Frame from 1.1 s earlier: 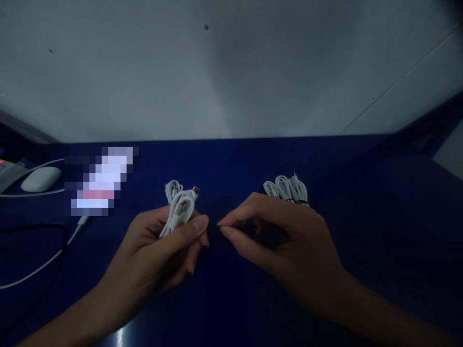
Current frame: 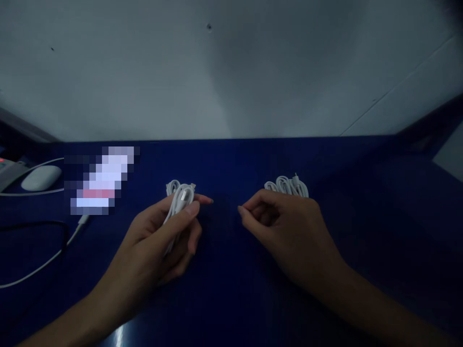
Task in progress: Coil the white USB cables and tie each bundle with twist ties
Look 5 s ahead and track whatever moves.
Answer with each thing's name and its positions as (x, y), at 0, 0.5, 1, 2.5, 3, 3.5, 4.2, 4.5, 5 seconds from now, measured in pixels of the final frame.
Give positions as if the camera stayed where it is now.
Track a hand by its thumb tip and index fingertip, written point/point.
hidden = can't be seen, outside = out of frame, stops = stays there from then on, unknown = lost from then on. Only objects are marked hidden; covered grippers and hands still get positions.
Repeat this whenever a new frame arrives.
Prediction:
white USB cable: (179, 210) (200, 222) (215, 230) (213, 231) (212, 233) (215, 238) (217, 235) (222, 235) (222, 235)
left hand: (203, 202)/(207, 202) (202, 211)/(224, 210) (211, 217)/(225, 201) (203, 210)/(205, 192) (208, 210)/(209, 197) (207, 214)/(208, 201) (203, 206)/(209, 197) (207, 209)/(211, 203) (207, 209)/(204, 206)
right hand: (239, 211)/(243, 224) (245, 208)/(253, 221) (230, 215)/(229, 222) (226, 209)/(223, 226) (226, 212)/(219, 223) (213, 228)/(205, 223) (223, 218)/(215, 213) (229, 207)/(223, 220) (225, 203)/(226, 216)

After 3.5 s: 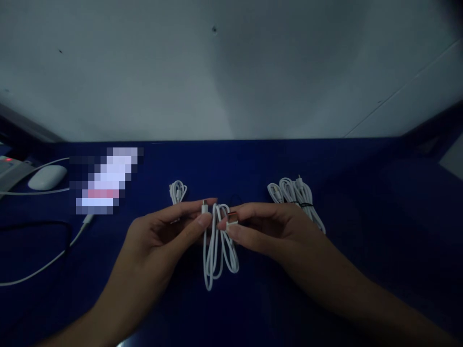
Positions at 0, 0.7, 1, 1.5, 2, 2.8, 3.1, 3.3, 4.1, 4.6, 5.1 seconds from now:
white USB cable: (219, 241) (222, 238) (226, 238) (227, 238) (226, 236) (227, 239) (229, 240) (228, 240) (223, 252) (217, 251) (211, 252)
left hand: (211, 217)/(212, 203) (208, 209)/(213, 198) (212, 211)/(215, 205) (211, 211)/(208, 209) (202, 204)/(204, 205) (202, 206)/(207, 206) (202, 209)/(209, 209) (202, 210)/(210, 209) (218, 223)/(216, 243) (226, 240)/(221, 238) (218, 231)/(218, 234)
right hand: (218, 231)/(210, 227) (228, 221)/(220, 216) (234, 210)/(228, 223) (230, 206)/(231, 219) (237, 199)/(234, 217) (240, 204)/(230, 204) (235, 213)/(233, 213) (233, 214)/(233, 218) (234, 212)/(234, 242) (225, 217)/(236, 243) (214, 237)/(220, 237)

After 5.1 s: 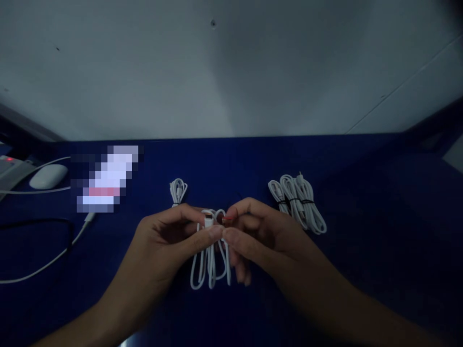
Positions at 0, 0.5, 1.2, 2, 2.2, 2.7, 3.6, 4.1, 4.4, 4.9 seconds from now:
white USB cable: (211, 249) (213, 238) (239, 233) (248, 217) (249, 227) (252, 234) (256, 235) stops
left hand: (219, 228)/(218, 231) (224, 216)/(213, 227) (241, 203)/(241, 214) (240, 203)/(241, 224) (246, 215)/(245, 231) (247, 211)/(257, 217) (244, 215)/(250, 226) (243, 216)/(252, 227) (243, 217)/(250, 229) (244, 217)/(251, 233)
right hand: (214, 233)/(220, 234) (217, 234)/(218, 238) (236, 210)/(228, 246) (248, 198)/(243, 236) (252, 209)/(249, 248) (250, 210)/(243, 248) (253, 211)/(249, 247) (255, 214)/(250, 249) (252, 215)/(253, 251) (251, 216)/(253, 250)

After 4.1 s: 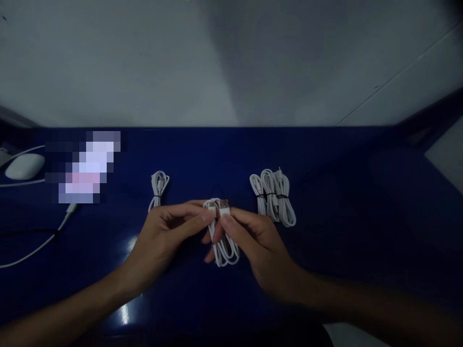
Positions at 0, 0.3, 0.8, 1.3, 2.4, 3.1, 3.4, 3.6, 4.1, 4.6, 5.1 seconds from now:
left hand: (212, 213)/(219, 224) (212, 214)/(217, 226) (213, 215)/(217, 230) (213, 213)/(217, 225) (214, 213)/(219, 222) (212, 215)/(220, 218) (212, 214)/(220, 217) (212, 213)/(221, 216) (210, 213)/(219, 219) (211, 212)/(219, 220) (210, 212)/(220, 214)

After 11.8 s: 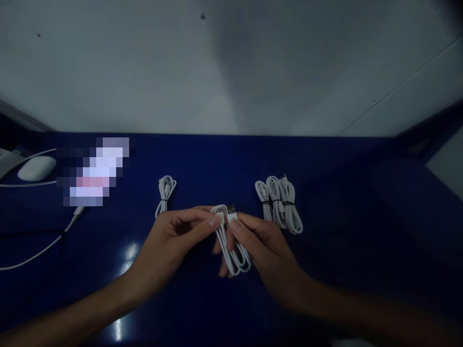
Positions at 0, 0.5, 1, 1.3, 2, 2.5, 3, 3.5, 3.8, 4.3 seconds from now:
left hand: (222, 218)/(230, 223) (222, 218)/(231, 222) (221, 216)/(230, 220) (222, 215)/(230, 219) (217, 213)/(221, 224) (217, 218)/(223, 222) (217, 220)/(225, 224) (213, 222)/(226, 222) (213, 224)/(222, 232) (218, 224)/(229, 231)
right hand: (226, 217)/(222, 252) (226, 218)/(222, 254) (229, 216)/(223, 251) (230, 214)/(225, 249) (227, 206)/(224, 246) (229, 210)/(230, 247) (229, 214)/(218, 251) (229, 218)/(229, 260) stops

